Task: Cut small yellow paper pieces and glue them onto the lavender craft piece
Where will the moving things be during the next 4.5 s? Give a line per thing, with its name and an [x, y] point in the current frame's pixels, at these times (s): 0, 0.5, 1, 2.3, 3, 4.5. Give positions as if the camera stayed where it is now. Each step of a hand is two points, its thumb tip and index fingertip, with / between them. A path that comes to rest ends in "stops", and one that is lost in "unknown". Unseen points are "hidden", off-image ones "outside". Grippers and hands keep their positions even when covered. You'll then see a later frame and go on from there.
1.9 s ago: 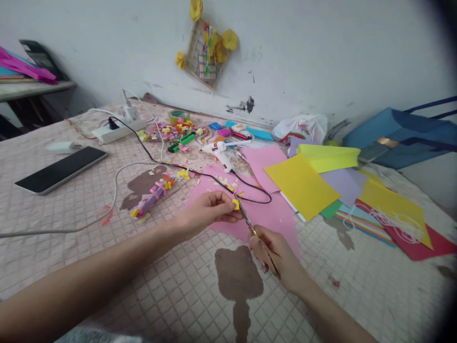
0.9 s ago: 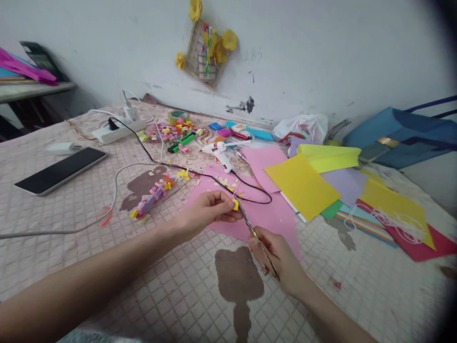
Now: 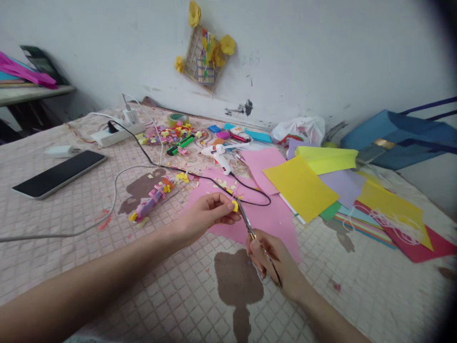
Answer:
gold-handled scissors: [252, 235] [252, 235] [256, 236] [264, 223] [260, 221] [253, 229]
small yellow paper piece: [235, 206] [235, 207] [234, 209] [240, 219] [245, 230] [238, 212]
left hand: [237, 206]/[231, 210] [237, 206]/[231, 210] [239, 210]/[231, 213] [242, 219]/[236, 224] [244, 227]/[244, 226] [240, 211]/[234, 216]
right hand: [250, 239]/[253, 257] [250, 237]/[255, 256] [253, 238]/[260, 258] [249, 232]/[252, 238] [249, 232]/[256, 246] [249, 233]/[253, 252]

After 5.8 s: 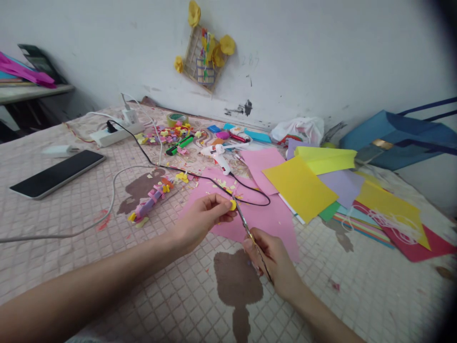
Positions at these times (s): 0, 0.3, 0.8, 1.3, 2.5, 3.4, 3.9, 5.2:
gold-handled scissors: [249, 234] [249, 234] [250, 235] [252, 231] [255, 235] [256, 238] [260, 229] [259, 222]
small yellow paper piece: [233, 205] [233, 204] [233, 204] [233, 207] [234, 210] [233, 210] [235, 218] [242, 231]
left hand: [236, 204]/[231, 210] [235, 204]/[231, 210] [235, 203]/[230, 208] [236, 207]/[231, 210] [237, 210]/[231, 213] [237, 211]/[230, 214] [239, 218]/[233, 221] [246, 236]/[239, 237]
right hand: [242, 238]/[253, 255] [243, 237]/[253, 256] [243, 238]/[253, 256] [249, 232]/[250, 251] [247, 240]/[254, 255] [249, 240]/[256, 258] [252, 232]/[259, 248] [248, 231]/[251, 239]

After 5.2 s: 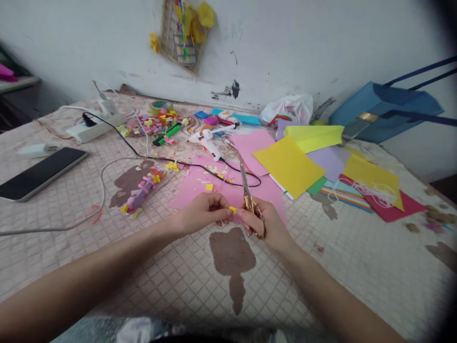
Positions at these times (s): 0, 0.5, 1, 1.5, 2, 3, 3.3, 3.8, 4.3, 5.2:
gold-handled scissors: [248, 201] [247, 203] [246, 215] [243, 216] stops
small yellow paper piece: [233, 211] [231, 209] [224, 190] stops
left hand: [236, 214]/[230, 216] [233, 211]/[229, 212] [225, 191]/[221, 195] [225, 188]/[220, 193] stops
right hand: [238, 210]/[242, 217] [234, 211]/[238, 218] [242, 219]/[252, 232] [234, 221]/[246, 233] [232, 219]/[245, 232] [232, 220]/[246, 232] [234, 220]/[246, 233] [235, 220]/[248, 234] [233, 223]/[248, 234] [234, 218]/[246, 234]

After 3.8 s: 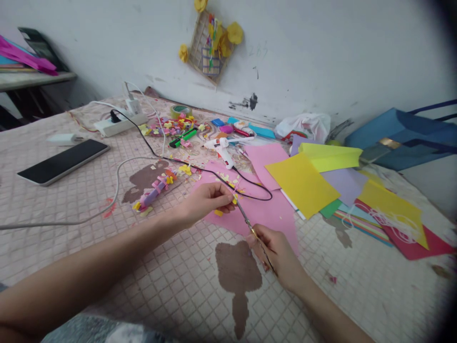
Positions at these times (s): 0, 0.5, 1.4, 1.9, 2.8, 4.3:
right hand: [245, 234]/[257, 251] [244, 236]/[258, 250] [246, 232]/[256, 250] [246, 233]/[255, 251] [247, 237]/[259, 252] [255, 233]/[259, 252]

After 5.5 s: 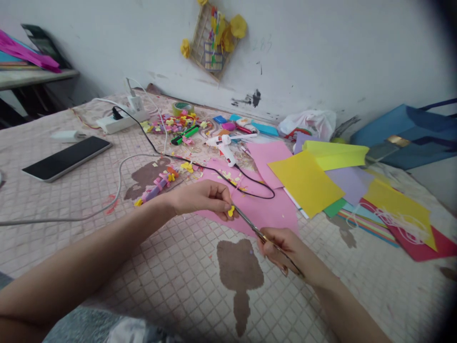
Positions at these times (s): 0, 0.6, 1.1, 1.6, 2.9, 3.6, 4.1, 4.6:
gold-handled scissors: [263, 238] [263, 239] [264, 236] [265, 211] [251, 225] stops
small yellow paper piece: [231, 212] [231, 212] [231, 211] [247, 211] [239, 194] [237, 193] stops
left hand: [234, 210]/[231, 212] [233, 211]/[231, 213] [235, 210]/[230, 211] [248, 210]/[244, 214] [239, 193]/[234, 197] stops
right hand: [264, 243]/[272, 257] [261, 243]/[274, 259] [260, 237]/[271, 254] [247, 217]/[247, 220] [244, 229]/[252, 245] stops

